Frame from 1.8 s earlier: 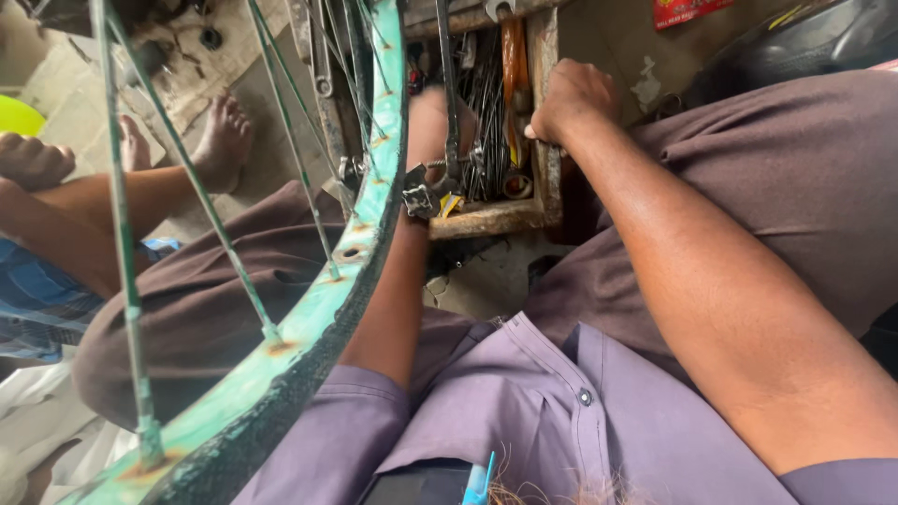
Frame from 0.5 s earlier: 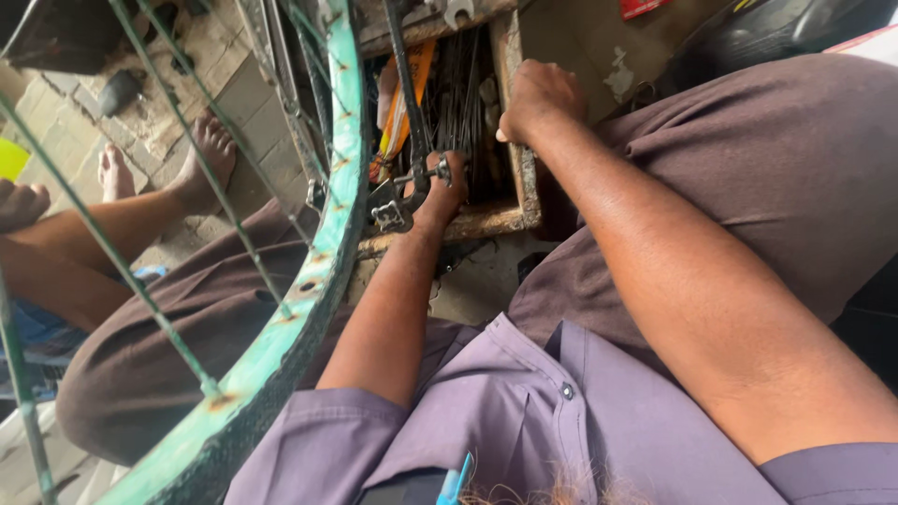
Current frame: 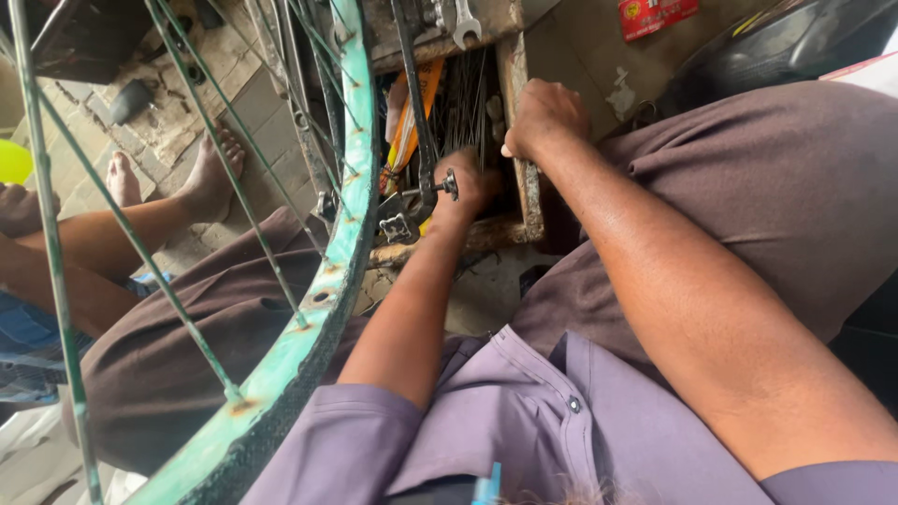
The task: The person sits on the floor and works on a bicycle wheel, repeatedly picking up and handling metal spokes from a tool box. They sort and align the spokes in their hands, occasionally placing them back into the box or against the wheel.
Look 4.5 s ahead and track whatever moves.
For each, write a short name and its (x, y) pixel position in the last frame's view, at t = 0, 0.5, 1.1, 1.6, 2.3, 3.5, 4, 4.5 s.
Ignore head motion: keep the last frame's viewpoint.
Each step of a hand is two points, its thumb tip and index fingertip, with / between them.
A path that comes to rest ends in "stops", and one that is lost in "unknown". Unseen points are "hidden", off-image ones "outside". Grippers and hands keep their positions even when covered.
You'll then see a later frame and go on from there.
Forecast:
tied bundle of metal spokes: hidden (457, 125) (489, 214) (530, 158) (566, 187) (609, 184) (601, 168) (560, 166)
long orange plastic packet: (413, 115) (413, 115) (413, 115) (468, 151) (455, 181) stops
left hand: (492, 168)/(479, 158) (452, 155)/(453, 148) (446, 192)/(427, 168) (470, 220)/(459, 213) (464, 323)/(496, 292) (473, 316)/(466, 297) (467, 310)/(463, 281) (457, 305)/(455, 284)
right hand: (504, 148)/(533, 118) (488, 125)/(507, 123) (475, 191)/(475, 195) (504, 185)/(501, 172) (552, 197)/(546, 171) (552, 225)/(566, 185) (529, 232)/(563, 171) (503, 267)/(519, 171)

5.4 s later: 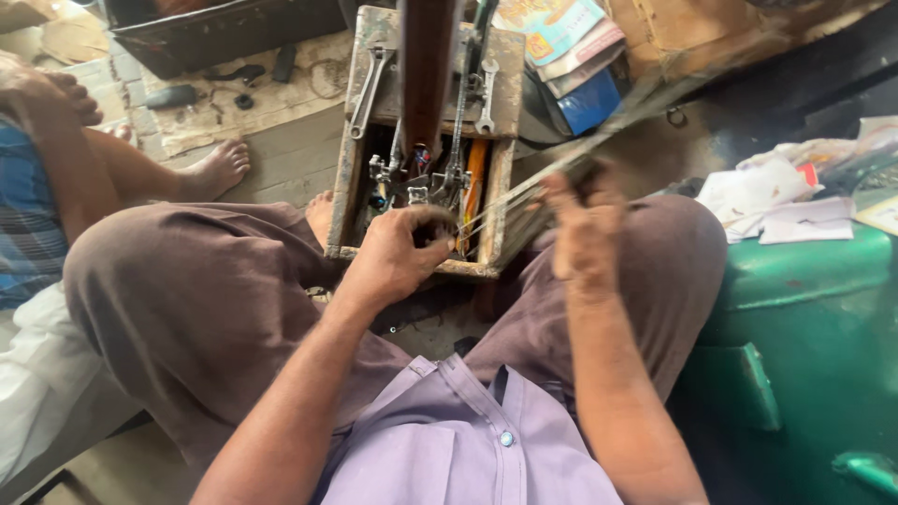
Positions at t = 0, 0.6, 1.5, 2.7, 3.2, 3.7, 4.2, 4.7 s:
tied bundle of metal spokes: (589, 147) (682, 161) (546, 194) (409, 295) (483, 227) (451, 208) (442, 219) (442, 219)
small bunch of loose metal spokes: hidden hidden (710, 273) (619, 207) (713, 236) (713, 239) (712, 239) hidden
left hand: (448, 247)/(451, 225) (409, 282)/(414, 270) (517, 248)/(516, 239) (478, 252)/(476, 246) (471, 254)/(491, 223) (498, 236)/(498, 229) (445, 236)/(446, 224) (574, 208)/(581, 185)
right hand: (543, 177)/(553, 172) (674, 168)/(682, 161) (608, 180)/(592, 158) (711, 178)/(712, 166) (843, 194)/(842, 187) (799, 204)/(799, 193) (851, 192)/(843, 187) (541, 238)/(538, 214)

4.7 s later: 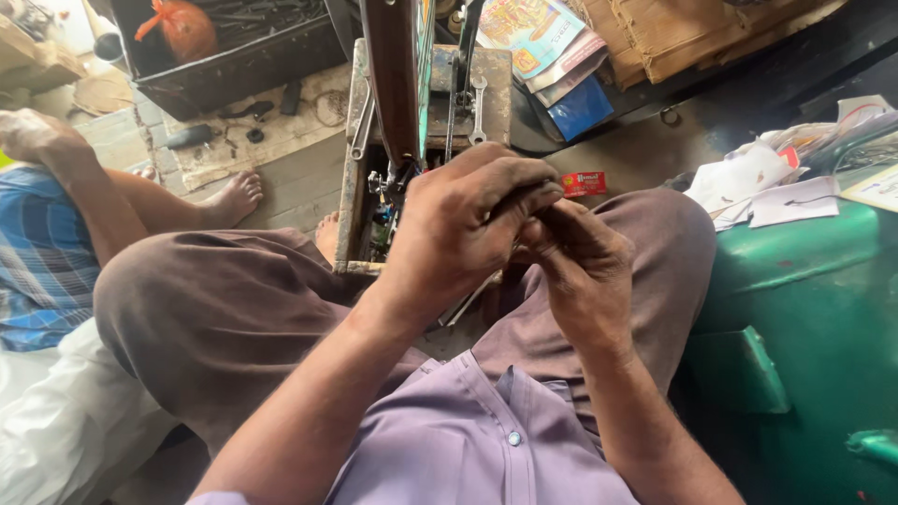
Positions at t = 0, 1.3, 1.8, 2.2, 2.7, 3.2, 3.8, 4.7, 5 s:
small bunch of loose metal spokes: hidden (530, 204) (505, 79) (487, 81) (519, 66) stops
single metal spoke: hidden hidden hidden hidden outside (435, 37) (410, 49) hidden hidden
left hand: (551, 193)/(555, 170) (445, 252)/(454, 238) (401, 232)/(403, 223) (394, 234)/(394, 230) (381, 205)/(361, 190) (406, 171)/(382, 153) (401, 167)/(377, 152) (396, 164)/(356, 133) (405, 171)/(375, 140)
right hand: (529, 227)/(525, 204) (522, 200)/(531, 178) (503, 111)/(507, 95) (491, 124)/(491, 114) (579, 4)/(572, 23) (428, 75)/(438, 58) (411, 96)/(418, 69) (615, 3)/(608, 18) (518, 105)/(520, 102)

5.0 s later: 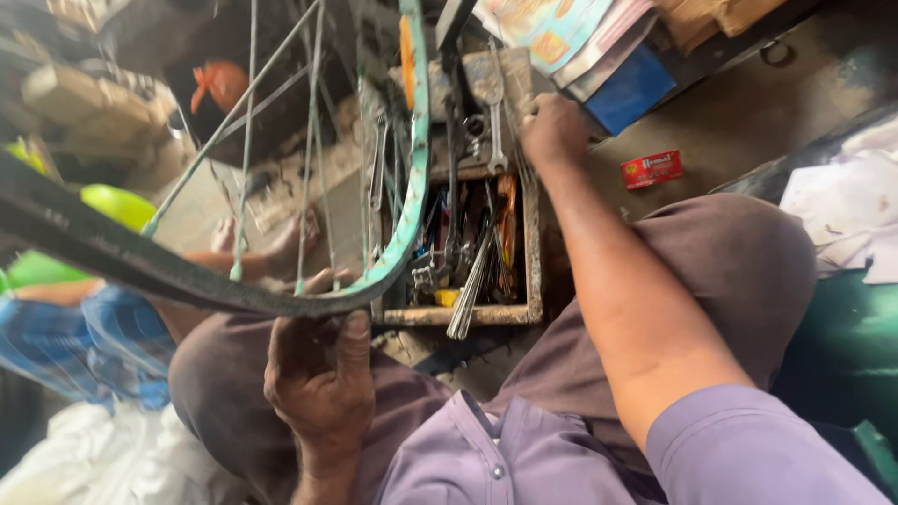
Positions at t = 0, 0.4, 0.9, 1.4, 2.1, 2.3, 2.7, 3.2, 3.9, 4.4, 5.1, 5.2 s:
small bunch of loose metal spokes: (511, 115) (511, 115) (511, 115) (511, 115) (511, 115) (511, 115) (511, 115) (511, 115) (511, 115) (511, 115) (470, 110) (468, 113)
single metal spoke: hidden hidden hidden (542, 65) (376, 151) (371, 149) (359, 142) (358, 146) outside hidden hidden hidden
left hand: (362, 315)/(328, 281) (371, 311)/(342, 277) (378, 324)/(348, 295) (379, 327)/(337, 288) (369, 320)/(327, 283) (370, 319)/(329, 283) (369, 328)/(333, 295) (369, 329)/(324, 293) (193, 328)/(151, 311) (210, 316)/(185, 309) (354, 323)/(362, 309) (430, 330)/(427, 320)
right hand: (527, 118)/(529, 114) (504, 138)/(506, 132) (508, 144)/(524, 138) (529, 61)/(529, 65) (385, 181)/(381, 168) (382, 182)/(379, 171) (374, 191)/(376, 176) (367, 195)/(373, 175) outside (527, 131)/(534, 120) (527, 150)/(531, 119) (523, 143)/(529, 124)

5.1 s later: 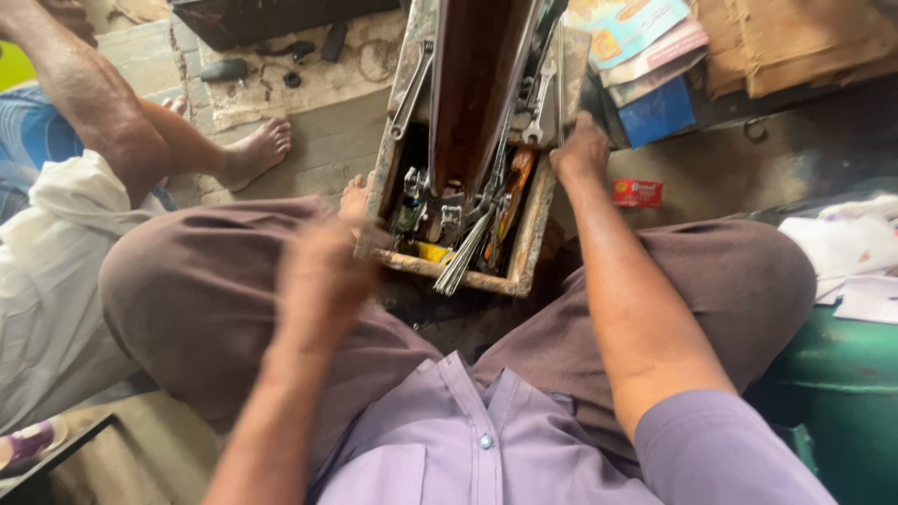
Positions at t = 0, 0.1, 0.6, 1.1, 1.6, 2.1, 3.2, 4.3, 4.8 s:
tied bundle of metal spokes: (467, 245) (467, 245) (471, 227) (527, 239) (505, 291) (509, 284) (490, 282) (497, 303) (495, 292)
small bunch of loose metal spokes: (560, 84) (557, 86) (692, 127) outside outside (475, 430) (369, 438) (363, 312) (268, 300)
left hand: (362, 248)/(375, 238) (423, 284)/(423, 274) (463, 257)/(454, 239) (502, 251)/(524, 268) (513, 306)/(517, 277) (510, 295)/(522, 270) (493, 295)/(499, 269) (498, 305)/(511, 302) (499, 305)/(507, 298)
right hand: (554, 153)/(569, 127) (554, 145)/(566, 130) (650, 144)/(672, 119) (499, 303)/(518, 290) (586, 315)/(610, 299) (577, 271)/(607, 260) (528, 287)/(549, 280) (512, 302)/(501, 292) (479, 303)/(472, 284)

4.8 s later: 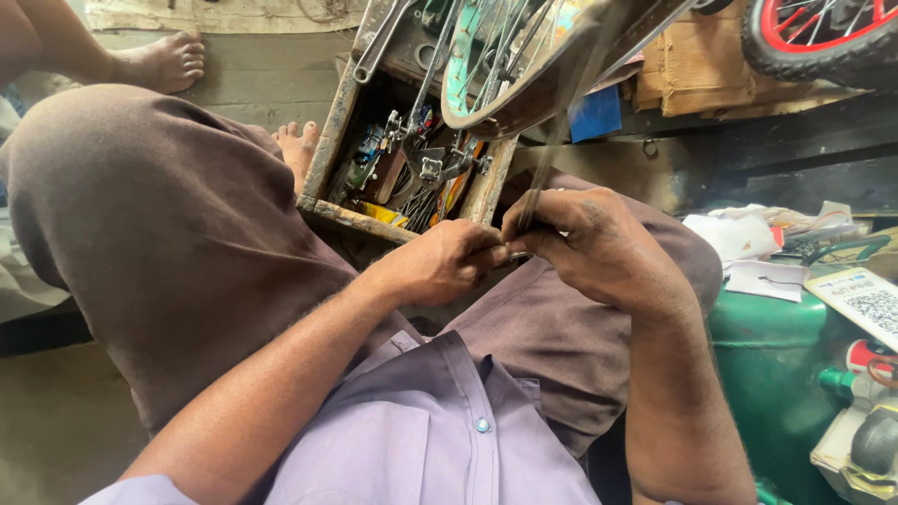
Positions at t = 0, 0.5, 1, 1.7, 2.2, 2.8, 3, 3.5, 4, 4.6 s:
tied bundle of metal spokes: (505, 245) (506, 232) (509, 217) (496, 227) (500, 222) (500, 217) (503, 220) (505, 229) (507, 221) (505, 230)
small bunch of loose metal spokes: (561, 126) (693, 194) (692, 201) (692, 183) (682, 179) (684, 170) (688, 178) (687, 170) (693, 189) (685, 185)
left hand: (504, 259)/(504, 256) (504, 245)/(510, 239) (506, 231)/(512, 222) (502, 233)/(501, 228) (504, 233)/(509, 210) (502, 227)/(509, 208) (501, 234)/(510, 217) (503, 240)/(511, 224) (502, 234)/(511, 215) (505, 243)/(514, 223)
right hand: (515, 246)/(513, 225) (549, 223)/(565, 211) (561, 216)/(586, 200) (540, 205)/(558, 192) (561, 195)/(569, 192) (586, 186)/(592, 182) (589, 193)/(601, 184) (571, 207)/(585, 196) (600, 207)/(623, 194) (569, 209)/(584, 199)

